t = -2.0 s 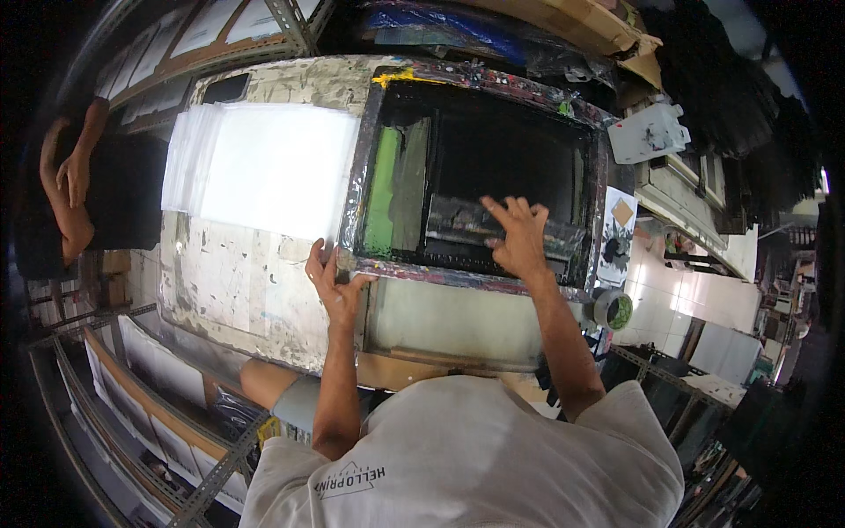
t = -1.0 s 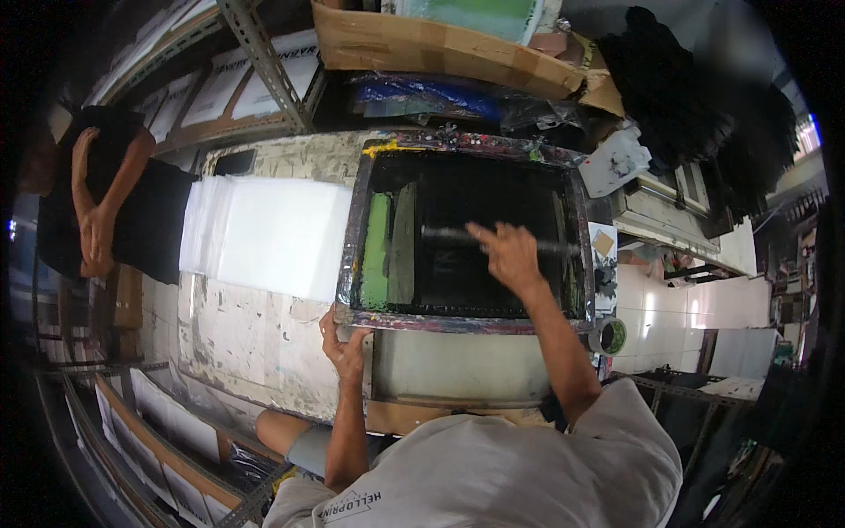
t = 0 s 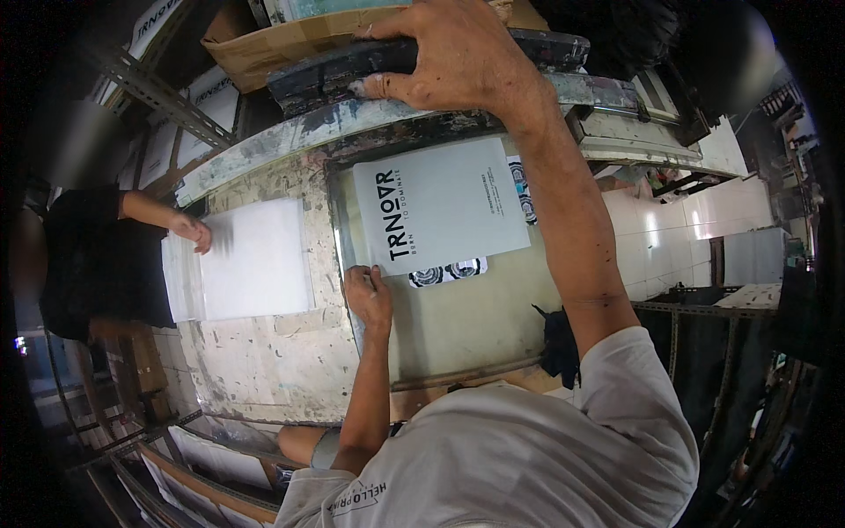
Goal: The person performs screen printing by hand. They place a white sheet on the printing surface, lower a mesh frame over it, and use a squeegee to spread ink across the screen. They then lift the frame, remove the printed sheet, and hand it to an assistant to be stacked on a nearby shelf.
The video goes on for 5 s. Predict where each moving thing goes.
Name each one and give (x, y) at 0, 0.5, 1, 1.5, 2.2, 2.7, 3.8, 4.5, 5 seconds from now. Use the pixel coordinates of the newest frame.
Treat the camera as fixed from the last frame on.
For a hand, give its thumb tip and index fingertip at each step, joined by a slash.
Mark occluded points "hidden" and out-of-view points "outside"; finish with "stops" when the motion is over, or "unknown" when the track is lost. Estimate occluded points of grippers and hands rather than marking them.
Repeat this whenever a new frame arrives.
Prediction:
ink-stained squeegee: (429, 63) (422, 52) (419, 42) (424, 37) (419, 40) (417, 41) (438, 227) (440, 187) (428, 123)
paint-stained mesh screen frame: (416, 119) (398, 105) (367, 102) (369, 98) (368, 99) (400, 90) (404, 198) (415, 207) (418, 207)
white plastic sheet: (442, 207) (402, 205) (271, 278) (155, 415) (155, 415) hidden hidden hidden hidden
white plastic sheet: (253, 259) (253, 259) (253, 259) (252, 259) (299, 247) (422, 200) hidden hidden hidden
left hand: (376, 269)/(364, 267) (329, 258)/(315, 250) (251, 316)/(230, 321) (306, 290)/(295, 284) (352, 269)/(338, 252) (454, 235)/(453, 207) (315, 300)/(274, 282) (362, 327)/(322, 313) (358, 328)/(321, 314)
right hand: (375, 81)/(380, 31) (374, 76)/(384, 30) (401, 67)/(409, 15) (408, 61)/(414, 12) (390, 66)/(398, 19) (366, 63)/(379, 29) (433, 235)/(411, 198) (433, 202)/(413, 168) (413, 130)/(395, 113)

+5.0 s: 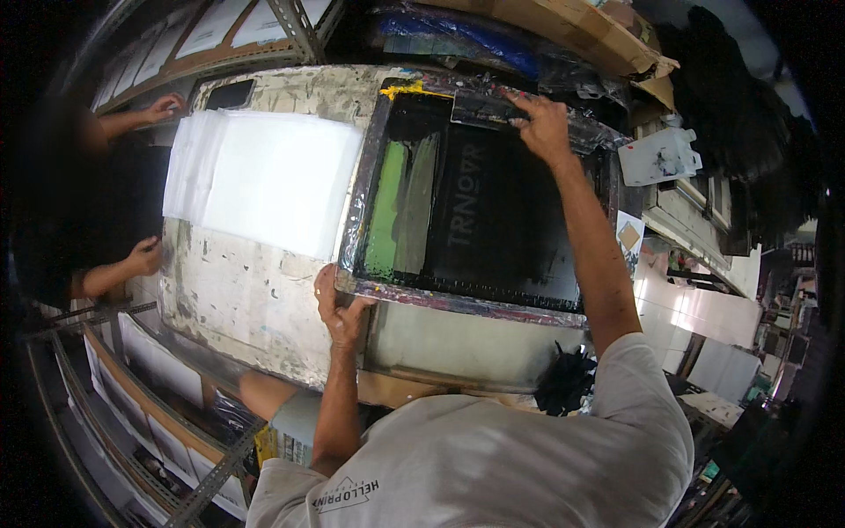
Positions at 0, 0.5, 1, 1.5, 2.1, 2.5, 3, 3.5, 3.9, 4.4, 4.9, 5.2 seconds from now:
ink-stained squeegee: (533, 121) (526, 275) (632, 136) (642, 96) (633, 75) (627, 69) (627, 67) (639, 79) (652, 87) (645, 90) (631, 112) (547, 251)
paint-stained mesh screen frame: (486, 198) (501, 204) (562, 151) (582, 114) (547, 88) (550, 86) (542, 78) (568, 93) (605, 107) (598, 109) (564, 137) (512, 197)
white plastic sheet: hidden hidden (544, 244) (550, 230) (306, 220) (108, 315) (108, 315) hidden hidden hidden hidden hidden
white plastic sheet: (281, 182) (281, 182) (281, 182) (281, 182) (280, 180) (279, 179) (282, 183) (394, 209) (489, 187) (502, 206) (514, 213) hidden
left hand: (373, 295)/(338, 267) (358, 283)/(322, 255) (399, 223)/(377, 215) (421, 230)/(414, 232) (244, 257)/(221, 262) (325, 236)/(312, 226) (307, 213)/(301, 211) (423, 241)/(418, 209) (515, 227)/(516, 190) (525, 252)/(530, 216) (467, 219)/(440, 165) (354, 260)/(308, 220)
right hand: (514, 119)/(506, 93) (508, 276)/(497, 244) (574, 134)/(598, 70) (597, 86)/(615, 41) (594, 86)/(619, 40) (601, 89)/(628, 41) (599, 83)/(626, 40) (596, 73)/(617, 35) (615, 74)/(618, 49) (606, 73)/(611, 39) (588, 120)/(604, 63) (536, 263)/(538, 221)

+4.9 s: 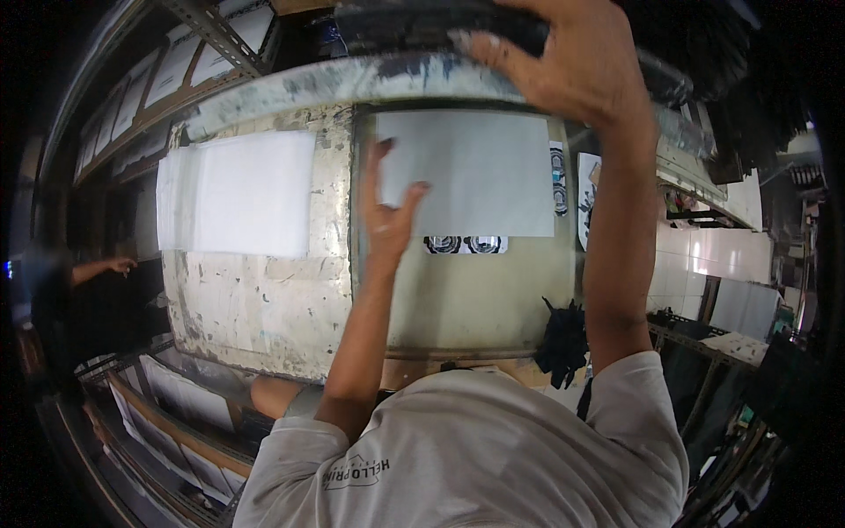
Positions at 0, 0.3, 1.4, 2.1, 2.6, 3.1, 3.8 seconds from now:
ink-stained squeegee: (518, 33) (483, 197) (476, 83) (496, 231) (533, 28) (534, 12) outside
paint-stained mesh screen frame: (456, 79) (445, 155) (447, 168) (456, 158) (488, 72) (494, 58) (457, 45)
white plastic sheet: (465, 174) hidden hidden hidden (476, 177) (481, 176) (345, 204)
left hand: (420, 190)/(382, 144) (319, 247)/(276, 220) (361, 286)/(317, 261) (307, 250)/(268, 232) (385, 221)/(363, 219) (390, 226)/(382, 226) (262, 250)/(260, 255)
right hand: (471, 55)/outside (478, 212)/(464, 169) (464, 90)/(446, 61) (466, 250)/(452, 200) (467, 34)/outside (462, 11)/outside (484, 16)/outside

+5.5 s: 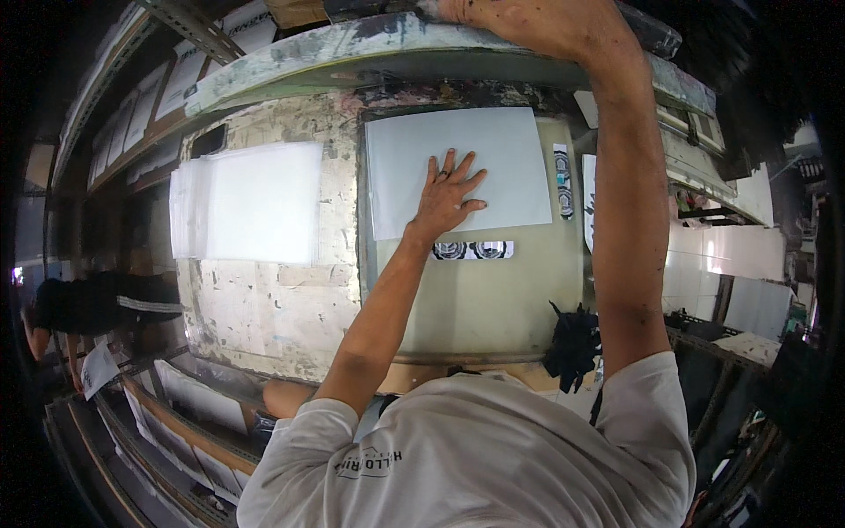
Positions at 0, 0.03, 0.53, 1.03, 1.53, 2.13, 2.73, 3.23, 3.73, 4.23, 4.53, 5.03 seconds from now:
ink-stained squeegee: (508, 8) (516, 9) (507, 60) (496, 111) (484, 160) (481, 232) (474, 89) (484, 183) (501, 124) (517, 11) (521, 7) (508, 3)
paint-stained mesh screen frame: (456, 45) (463, 44) (466, 45) (448, 50) (446, 152) (452, 178) (452, 174) (458, 174) (458, 138) (476, 61) (482, 57) (448, 54)
white plastic sheet: (458, 173) (463, 173) (472, 180) (463, 181) (446, 252) (446, 252) (446, 252) (446, 252) (446, 252) (478, 182) (477, 179) (331, 200)
left hand: (485, 208)/(484, 173) (489, 209)/(488, 175) (498, 221)/(499, 188) (497, 222)/(497, 187) (320, 219)/(280, 196) (377, 283)/(328, 262) (378, 289)/(328, 265) (363, 284)/(323, 261) (311, 213)/(282, 207) (405, 230)/(399, 232) (383, 207)/(380, 209) (248, 262)/(247, 263)
right hand: (442, 12)/outside (446, 11)/outside (452, 14)/outside (447, 16)/outside (478, 180)/(459, 125) (475, 245)/(457, 207) (463, 97)/(447, 69) (470, 185)/(448, 165) (463, 172)/(457, 88) (451, 19)/outside (442, 15)/outside (452, 18)/outside

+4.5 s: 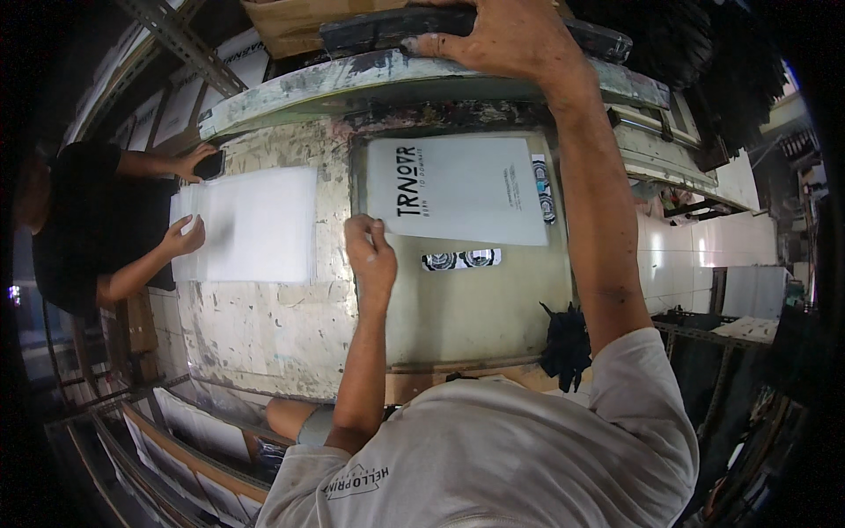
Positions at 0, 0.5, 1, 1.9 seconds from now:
paint-stained mesh screen frame: (446, 79) (418, 80) (404, 78) (412, 79)
white plastic sheet: (456, 190) (324, 225) (220, 322) (220, 322)
white plastic sheet: (259, 224) (258, 225) (257, 225) (296, 221)
left hand: (373, 227)/(370, 228) (247, 288)/(247, 289) (300, 260)/(288, 253) (336, 242)/(329, 229)
right hand: (410, 47)/(426, 5) (418, 49)/(436, 4) (433, 49)/(444, 6) (422, 59)/(438, 7)

